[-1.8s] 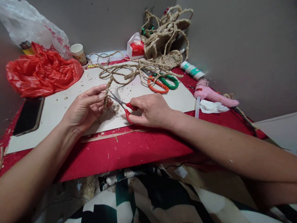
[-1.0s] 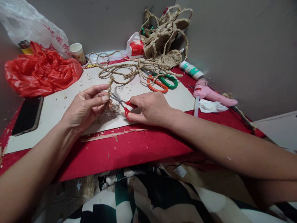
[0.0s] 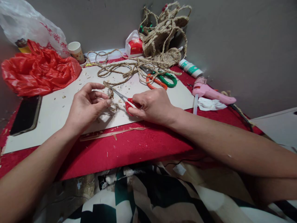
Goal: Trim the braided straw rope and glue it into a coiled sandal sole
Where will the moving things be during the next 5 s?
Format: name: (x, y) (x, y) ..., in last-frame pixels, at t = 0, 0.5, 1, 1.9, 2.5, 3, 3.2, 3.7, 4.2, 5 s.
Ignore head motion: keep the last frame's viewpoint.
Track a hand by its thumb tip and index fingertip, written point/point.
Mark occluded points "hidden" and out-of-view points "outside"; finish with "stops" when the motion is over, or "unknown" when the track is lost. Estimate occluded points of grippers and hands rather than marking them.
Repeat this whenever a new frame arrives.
small red-handled scissors: (124, 99) (123, 101) (122, 104) (123, 105) (127, 96) (124, 100) (124, 99) (124, 100) (123, 99) (126, 100)
long braided straw rope: (110, 90) (107, 88) (111, 88) (110, 90) (99, 78) (110, 89) (110, 88) (109, 87) (112, 88) (111, 90)
left hand: (113, 104)/(107, 89) (111, 100)/(107, 94) (114, 104)/(111, 99) (112, 103)/(110, 100) (100, 90)/(100, 80) (108, 96)/(109, 95) (109, 98)/(108, 94) (107, 99)/(107, 95) (114, 102)/(113, 97) (113, 100)/(113, 94)
right hand: (129, 106)/(135, 108) (126, 110)/(134, 108) (126, 112)/(133, 109) (128, 111)/(135, 111) (131, 103)/(138, 108) (128, 108)/(133, 104) (128, 107)/(134, 101) (128, 108)/(134, 103) (127, 108)/(133, 103) (129, 106)/(136, 109)

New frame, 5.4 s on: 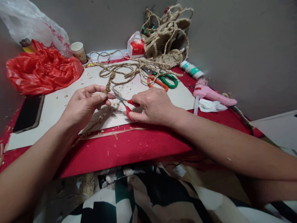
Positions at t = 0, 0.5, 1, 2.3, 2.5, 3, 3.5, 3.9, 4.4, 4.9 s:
small red-handled scissors: (124, 102) (123, 105) (124, 105) (125, 104) (125, 103) (129, 96) (126, 101) (129, 94) (131, 92) (131, 93)
long braided straw rope: (109, 86) (114, 89) (115, 90) (117, 89) (118, 89) (108, 82) (110, 84) (112, 85) (116, 89) (118, 92)
left hand: (110, 97)/(108, 92) (117, 100)/(113, 96) (115, 102)/(113, 99) (115, 101)/(115, 97) (116, 104)/(116, 100) (109, 92)/(108, 91) (112, 95)/(113, 88) (112, 98)/(114, 88) (115, 101)/(118, 89) (117, 103)/(120, 91)
right hand: (129, 111)/(136, 108) (127, 112)/(134, 109) (128, 113)/(135, 112) (129, 112)/(138, 113) (130, 112)/(140, 113) (131, 104)/(146, 109) (129, 109)/(141, 112) (130, 104)/(142, 108) (132, 100)/(141, 105) (134, 100)/(141, 105)

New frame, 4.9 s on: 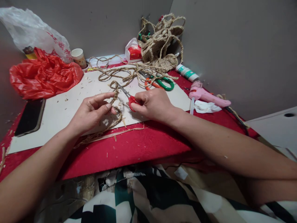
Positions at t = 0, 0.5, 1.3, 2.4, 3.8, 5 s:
small red-handled scissors: (129, 96) (127, 97) (125, 101) (127, 102) (127, 103) (125, 111)
long braided straw rope: (116, 95) (114, 94) (113, 94) (112, 93) (104, 95) (111, 92)
left hand: (115, 106)/(118, 95) (112, 106)/(115, 95) (117, 103)/(115, 93) (114, 102)/(115, 98) (104, 99)/(106, 104) (108, 104)/(109, 106)
right hand: (131, 103)/(139, 107) (128, 106)/(136, 106) (128, 109)/(135, 105) (130, 109)/(139, 116) (126, 109)/(134, 114) (128, 115)/(134, 118)

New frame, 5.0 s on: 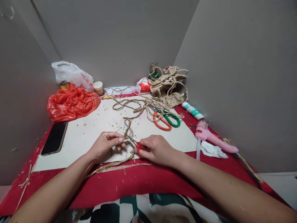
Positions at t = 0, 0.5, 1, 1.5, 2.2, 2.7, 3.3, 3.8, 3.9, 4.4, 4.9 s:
small red-handled scissors: (136, 144) (137, 144) (136, 145) (137, 143) (136, 144) (136, 146) (135, 123) (122, 101) (121, 99) (116, 87) (121, 80)
long braided straw rope: (128, 129) (126, 127) (126, 128) (126, 127) (125, 127) (126, 129) (125, 131) (120, 128) (119, 126) (116, 120) (113, 115)
left hand: (125, 140)/(125, 140) (125, 139)/(123, 136) (126, 140)/(124, 138) (125, 138)/(123, 137) (126, 139)/(123, 138) (128, 142)/(125, 140) (126, 140)/(126, 136) (119, 132)/(122, 132) (118, 132)/(121, 132) (115, 127)/(118, 128) (113, 128)/(113, 127)
right hand: (139, 148)/(145, 152) (139, 150)/(145, 148) (137, 150)/(145, 150) (140, 148)/(146, 153) (138, 150)/(144, 148) (137, 151)/(145, 152) (131, 122)/(134, 132) (116, 96)/(121, 110) (113, 95)/(121, 108) (110, 87)/(120, 102) (115, 71)/(118, 87)

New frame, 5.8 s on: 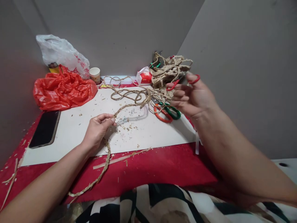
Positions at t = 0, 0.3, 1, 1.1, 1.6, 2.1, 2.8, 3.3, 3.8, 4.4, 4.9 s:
small red-handled scissors: (182, 79) (144, 122) (134, 135) (135, 134) (135, 133) (141, 130) (147, 113) (143, 92) (141, 79) (144, 80) (137, 90)
long braided straw rope: (121, 110) (121, 110) (129, 114) (129, 115) (128, 114) (125, 113) (129, 119) (132, 125) (128, 117) stops
left hand: (117, 119)/(116, 118) (119, 120)/(116, 118) (126, 127)/(122, 126) (126, 127)/(122, 126) (126, 127)/(122, 126) (124, 125)/(121, 123) (126, 129)/(126, 125) (128, 128)/(130, 127) (127, 125)/(124, 128) (126, 126)/(121, 121) (125, 125)/(124, 126)
right hand: (184, 76)/(169, 87) (146, 122)/(147, 137) (134, 137)/(138, 151) (136, 136)/(140, 150) (137, 133)/(144, 148) (142, 133)/(151, 145) (147, 114)/(142, 124) (143, 81)/(138, 100) (141, 68)/(134, 88) (148, 65)/(140, 88) (135, 76)/(133, 94)

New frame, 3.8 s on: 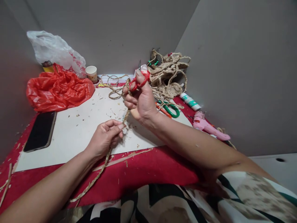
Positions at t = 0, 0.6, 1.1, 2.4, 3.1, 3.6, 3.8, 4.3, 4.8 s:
small red-handled scissors: (139, 77) (143, 78) (135, 89) (134, 120) (135, 120) (138, 124) (135, 129) (133, 129) (132, 130)
long braided straw rope: (127, 116) (126, 116) (127, 116) (126, 109) (127, 110) (124, 111) (123, 111) (124, 112) (126, 113)
left hand: (126, 125)/(122, 128) (125, 126)/(120, 122) (124, 125)/(123, 126) (119, 127)/(124, 117) (120, 127)/(124, 118) (121, 124)/(123, 123) (122, 124)/(119, 124) (123, 125)/(120, 124) (123, 127)/(121, 125)
right hand: (139, 65)/(132, 86) (146, 62)/(138, 86) (133, 74)/(131, 93) (137, 127)/(143, 121) (137, 128)/(142, 122) (140, 131)/(147, 133) (138, 137)/(144, 135) (136, 136)/(144, 134) (135, 136)/(144, 135)

